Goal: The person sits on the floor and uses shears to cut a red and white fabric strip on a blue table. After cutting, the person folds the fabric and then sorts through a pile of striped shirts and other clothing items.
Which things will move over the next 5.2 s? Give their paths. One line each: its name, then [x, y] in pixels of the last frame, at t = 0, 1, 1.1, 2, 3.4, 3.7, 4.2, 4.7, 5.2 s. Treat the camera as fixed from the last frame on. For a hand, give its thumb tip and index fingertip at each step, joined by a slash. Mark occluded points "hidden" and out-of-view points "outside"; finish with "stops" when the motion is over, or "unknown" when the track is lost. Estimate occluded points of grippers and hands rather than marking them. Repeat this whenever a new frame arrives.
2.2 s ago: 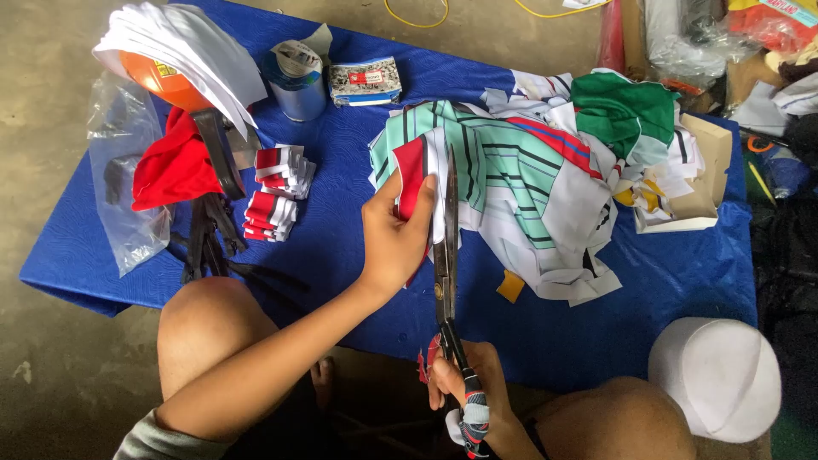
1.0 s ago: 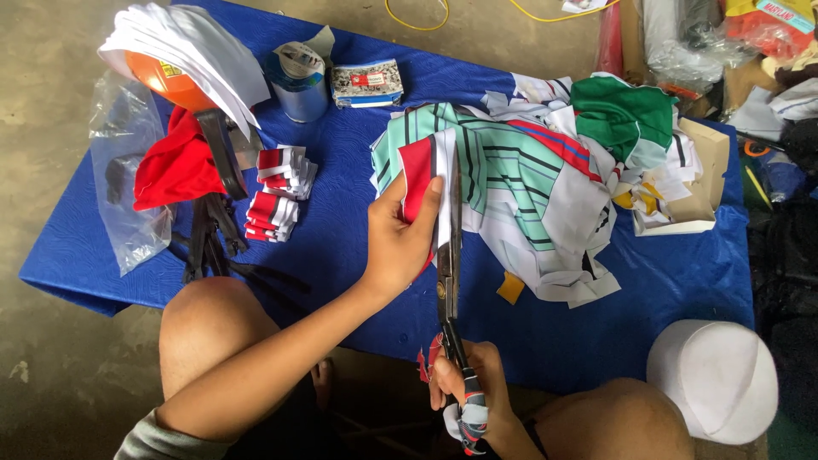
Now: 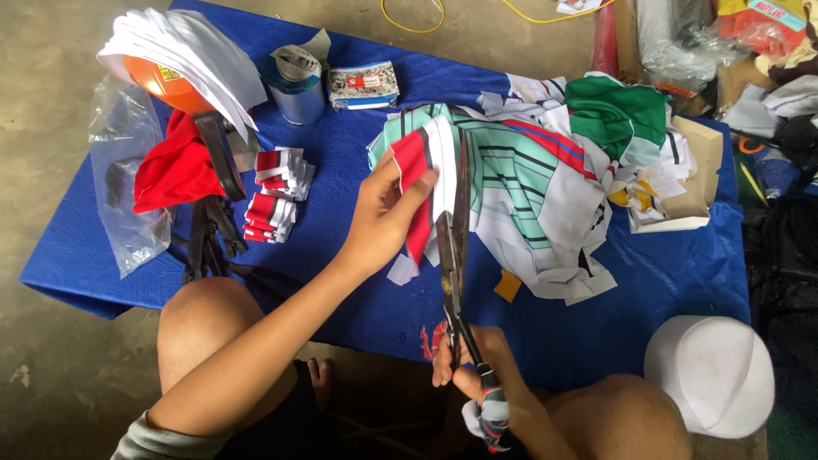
large shears with cloth-wrapped handles: [454, 296] [435, 292] [434, 290] [425, 294] [504, 241] [525, 251] stops
red and white fabric strip: [427, 185] [399, 189] [398, 188] [379, 186] [376, 165] [447, 234] [451, 232] [456, 240] [458, 230]
left hand: [431, 174]/[441, 151] [390, 142]/[383, 181] [400, 144]/[405, 162] [377, 126]/[386, 150] [351, 121]/[389, 130] [464, 194]/[476, 225] [457, 209]/[469, 227] [466, 228]/[450, 235] [464, 219]/[455, 228]
right hand: [433, 361]/[439, 371] [429, 362]/[435, 363] [432, 365]/[435, 364] [431, 370]/[432, 368] [490, 277]/[515, 262] [456, 271]/[460, 248] [444, 274]/[443, 271] [448, 270]/[442, 288] [464, 272]/[456, 287]

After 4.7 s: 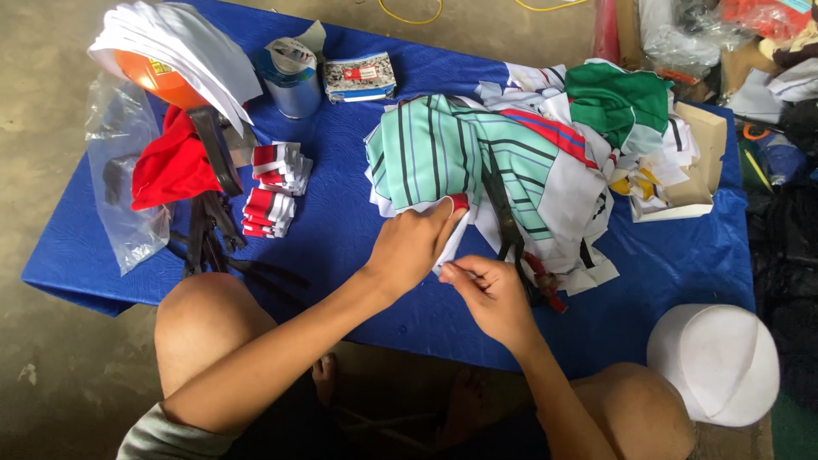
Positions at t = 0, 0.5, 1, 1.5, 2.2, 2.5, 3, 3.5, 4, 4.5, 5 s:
red and white fabric strip: [452, 230] [454, 219] [442, 262] [478, 232] [473, 213] [436, 249] [441, 242] [442, 257] [440, 266] [447, 276] [438, 250]
thin white fabric trimming: hidden [453, 264] [430, 271] [408, 277] stops
left hand: [461, 217]/[447, 225] [459, 208]/[451, 218] [468, 245]/[469, 269] [416, 258]/[408, 253] [373, 222]/[365, 212] [407, 212]/[393, 195] [443, 244]/[461, 190] [476, 269]/[484, 236] [450, 247]/[454, 245] [448, 290]/[458, 282] [457, 218]/[449, 241]
right hand: [444, 260]/[439, 278] [460, 261]/[453, 278] [527, 220]/[465, 244] [582, 219]/[574, 203] [619, 202]/[625, 190] [520, 234]/[526, 212] [502, 251]/[495, 214] [478, 255]/[468, 251] [478, 255]/[467, 248] [468, 273]/[469, 236] [494, 239]/[498, 233]

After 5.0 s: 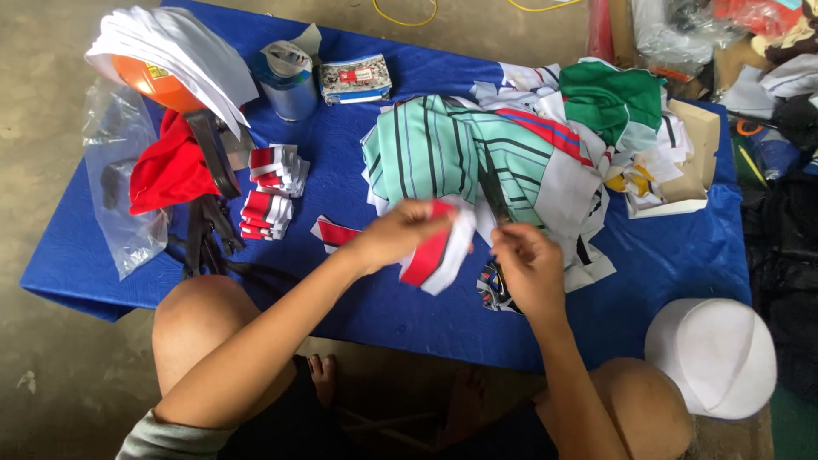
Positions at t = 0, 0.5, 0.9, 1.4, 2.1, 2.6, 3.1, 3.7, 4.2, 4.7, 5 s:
red and white fabric strip: [436, 249] [398, 203] [388, 200] [402, 226] [410, 225] [410, 244] [405, 216] [402, 219] [397, 221] [408, 225] [407, 210]
mint green striped shirt fabric: [461, 153] [461, 153] [461, 153] [461, 153] [461, 153] [470, 157] [476, 121] [479, 133] stops
thin white fabric trimming: [405, 273] [405, 273] [405, 273] [413, 268] [448, 291] [458, 296] [458, 296] [429, 244] [432, 259] [451, 294] [465, 309]
left hand: [454, 217]/[447, 240] [369, 106]/[383, 124] [399, 233]/[374, 222] [421, 182]/[415, 186] [393, 262]/[390, 249] [421, 226]/[401, 183] [416, 150]/[409, 116] [388, 274]/[385, 251] [378, 240]/[388, 224] [422, 174]/[412, 142] [422, 240]/[407, 211]
right hand: [491, 238]/[496, 232] [431, 263]/[424, 266] [472, 275]/[483, 274] [407, 285]/[411, 283] [453, 287]/[456, 293] [431, 244]/[436, 197] [436, 142]/[437, 113] [424, 270]/[434, 260] [448, 283]/[454, 277] [459, 294]/[471, 294] [506, 270]/[520, 269]

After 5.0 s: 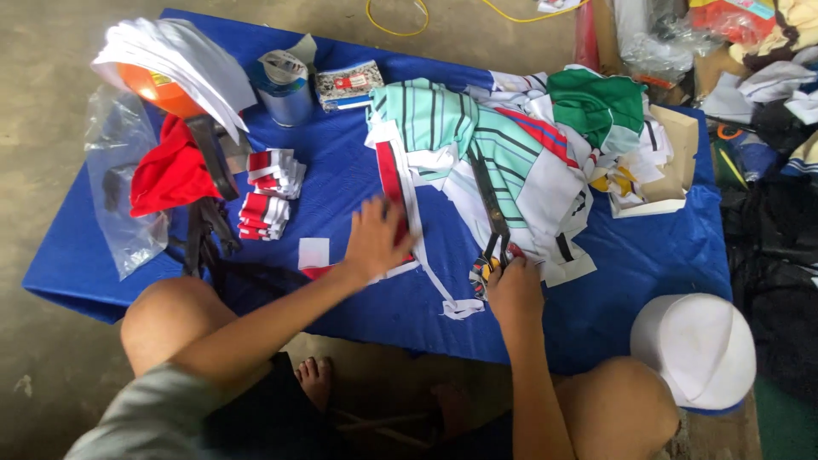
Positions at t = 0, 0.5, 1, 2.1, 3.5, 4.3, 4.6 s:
large shears with cloth-wrapped handles: [496, 222] [495, 224] [506, 245] [428, 334] [430, 318] stops
red and white fabric strip: [400, 211] [394, 228] [400, 230] [400, 239] stops
left hand: [415, 239]/[400, 212] [422, 278]/[419, 258] [418, 259]/[417, 219] [402, 257]/[401, 247] [407, 255]/[408, 246] [406, 257]/[410, 247] [403, 262]/[400, 238]
right hand: [497, 268]/[511, 266] [482, 263]/[503, 265] [515, 259]/[493, 283] [414, 364]/[427, 389] [415, 356]/[427, 378] stops

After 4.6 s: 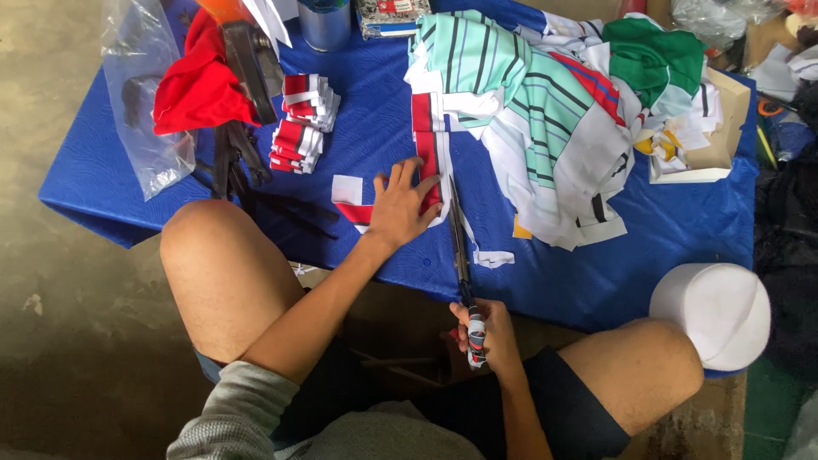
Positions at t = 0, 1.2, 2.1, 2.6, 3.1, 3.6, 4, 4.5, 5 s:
left hand: [437, 208]/[436, 183] [445, 208]/[437, 172] [445, 209]/[437, 173] [445, 210]/[437, 173] [445, 211]/[437, 173] [444, 212]/[437, 174] [443, 213]/[438, 175] [444, 213]/[438, 174] [441, 205]/[427, 167]
right hand: [448, 306]/[457, 322] [449, 306]/[457, 325] [450, 298]/[461, 322] [447, 301]/[457, 323] [446, 301]/[457, 325] [451, 291]/[461, 317] [447, 293]/[458, 317] [446, 296]/[456, 318] [457, 290]/[461, 312]

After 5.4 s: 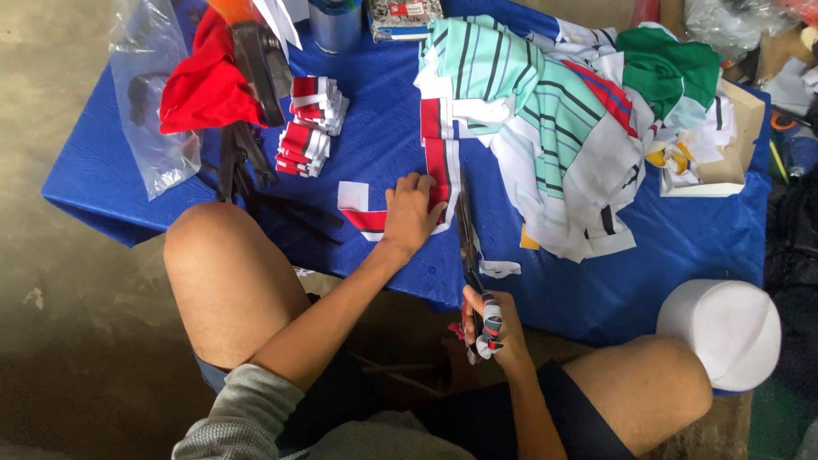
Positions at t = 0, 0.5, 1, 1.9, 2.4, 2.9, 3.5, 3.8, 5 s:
left hand: [441, 206]/[433, 187] [447, 194]/[437, 178] [449, 200]/[449, 170] [448, 205]/[443, 167] [449, 205]/[445, 166] [450, 209]/[446, 168] [448, 182]/[421, 164] [455, 174]/[453, 182] [459, 187]/[440, 155]
right hand: [464, 289]/[465, 312] [463, 288]/[460, 310] [460, 291]/[460, 312] [469, 293]/[463, 312] [461, 290]/[461, 311] [482, 301]/[465, 310] [463, 290]/[460, 309] [472, 306]/[467, 324] [466, 306]/[457, 326]

